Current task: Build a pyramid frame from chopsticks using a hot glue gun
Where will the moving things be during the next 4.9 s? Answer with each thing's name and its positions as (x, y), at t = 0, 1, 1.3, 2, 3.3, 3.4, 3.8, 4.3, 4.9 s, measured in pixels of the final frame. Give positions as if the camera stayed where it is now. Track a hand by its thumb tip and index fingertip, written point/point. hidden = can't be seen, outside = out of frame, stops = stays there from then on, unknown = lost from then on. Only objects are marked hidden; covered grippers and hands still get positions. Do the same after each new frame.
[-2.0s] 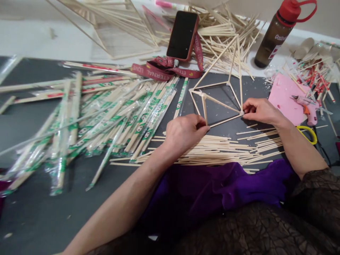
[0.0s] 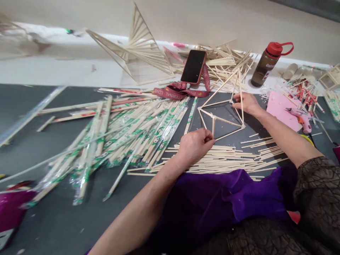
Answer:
right hand: (233, 106)/(232, 100) (230, 102)/(229, 103) (230, 102)/(229, 104) (242, 94)/(239, 97) unknown

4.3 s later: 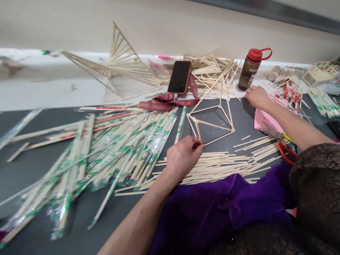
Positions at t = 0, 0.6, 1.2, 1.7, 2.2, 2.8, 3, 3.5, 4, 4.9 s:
small chopstick pyramid frame with square base: (212, 115) (211, 116) (211, 116) (211, 117) (214, 114) (220, 112) (219, 111) (217, 112) (215, 113) (217, 113)
left hand: (200, 145)/(200, 146) (200, 145)/(200, 148) (200, 145)/(200, 148) (200, 145)/(200, 147) (202, 144)/(203, 145) (201, 139)/(203, 139) (200, 139)/(202, 139) (200, 139)/(201, 139) (199, 139)/(200, 141) (187, 121)/(192, 117)
right hand: (250, 99)/(246, 99) (250, 101)/(247, 100) (254, 95)/(252, 96) (252, 101)/(250, 103) (237, 114)/(234, 110) (236, 123)/(236, 123) (238, 128)/(236, 125) (236, 133)/(236, 130) stops

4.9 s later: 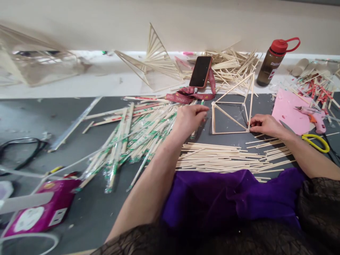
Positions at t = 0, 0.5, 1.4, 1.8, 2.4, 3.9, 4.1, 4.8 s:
small chopstick pyramid frame with square base: (233, 108) (233, 110) (231, 110) (229, 111) (227, 109) (231, 105) (229, 102) (229, 100)
left hand: (204, 114)/(209, 110) (211, 104)/(214, 102) (210, 107)/(214, 104) (211, 108)/(213, 105) (211, 108)/(213, 105) (218, 132)/(218, 133) (217, 132)/(216, 133) (214, 132)/(214, 133)
right hand: (249, 130)/(249, 128) (249, 130)/(250, 129) (245, 108)/(243, 106) (244, 107)/(243, 108) (243, 106)/(242, 107) (254, 129)/(253, 130) (255, 126)/(254, 129) (252, 125)/(254, 128)

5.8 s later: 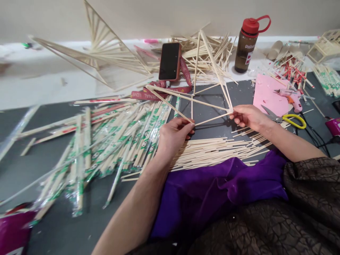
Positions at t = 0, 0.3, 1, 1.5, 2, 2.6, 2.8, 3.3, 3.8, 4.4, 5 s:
small chopstick pyramid frame with square base: (203, 89) (200, 85) (185, 91) (183, 96) (187, 97) (190, 95) (190, 96) (190, 95) (190, 93) (204, 91) (210, 94)
left hand: (194, 125)/(194, 124) (187, 122)/(181, 118) (212, 127)/(207, 122) (211, 127)/(207, 124) (213, 127)/(210, 127) (216, 126)/(212, 127) (216, 126)/(212, 127) (217, 126)/(213, 126) (212, 124)/(214, 118) (205, 125)/(208, 125) (194, 121)/(192, 113)
right hand: (231, 111)/(231, 114) (226, 110)/(228, 114) (206, 122)/(212, 126) (203, 127)/(210, 130) (205, 129)/(212, 132) (208, 127)/(214, 130) (209, 128)/(214, 131) (209, 127)/(214, 130) (211, 120)/(213, 125) (229, 110)/(230, 114) (229, 118)/(231, 111)

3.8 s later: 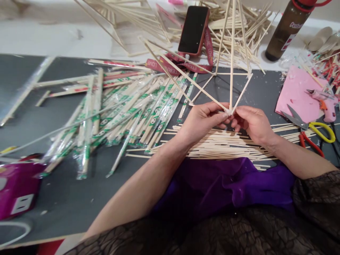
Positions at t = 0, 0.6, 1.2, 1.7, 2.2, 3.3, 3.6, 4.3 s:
small chopstick pyramid frame with square base: (215, 73) (227, 75) (233, 81) (233, 84) (234, 83) (231, 84) (231, 84) (231, 86)
left hand: (231, 116)/(232, 109) (222, 115)/(224, 116) (209, 108)/(208, 98) (213, 113)/(213, 112) (207, 116)/(208, 110) (209, 115)/(210, 117) (209, 115)/(210, 116) (200, 90)/(204, 86)
right hand: (231, 111)/(231, 117) (249, 103)/(249, 108) (246, 112)/(249, 105) (247, 113)/(249, 110) (249, 114)/(249, 110) (245, 112)/(250, 112) (246, 112)/(250, 112) (258, 93)/(256, 92)

